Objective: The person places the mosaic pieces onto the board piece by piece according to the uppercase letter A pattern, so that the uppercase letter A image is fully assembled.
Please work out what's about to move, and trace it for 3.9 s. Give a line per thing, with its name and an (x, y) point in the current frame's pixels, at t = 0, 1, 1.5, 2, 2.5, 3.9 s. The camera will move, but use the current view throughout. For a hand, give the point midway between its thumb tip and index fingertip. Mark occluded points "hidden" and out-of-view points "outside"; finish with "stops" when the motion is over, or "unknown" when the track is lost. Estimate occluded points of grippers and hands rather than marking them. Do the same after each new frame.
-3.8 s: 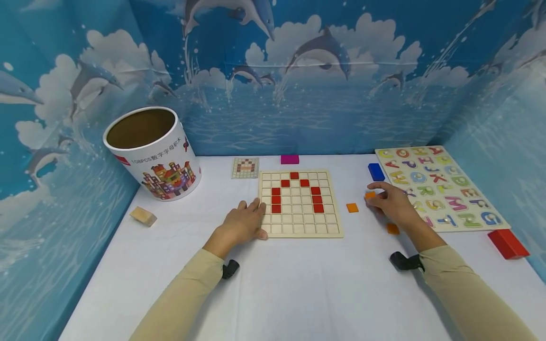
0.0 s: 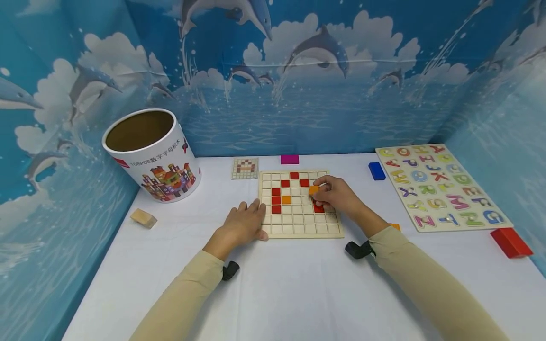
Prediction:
orange square mosaic tile: (314, 190) (296, 199) stops
orange square mosaic tile: (395, 227) (395, 227) (395, 227) (395, 229) (397, 229) (314, 192)
right hand: (322, 190) (327, 190) (394, 215) (398, 227) (398, 226) (322, 191)

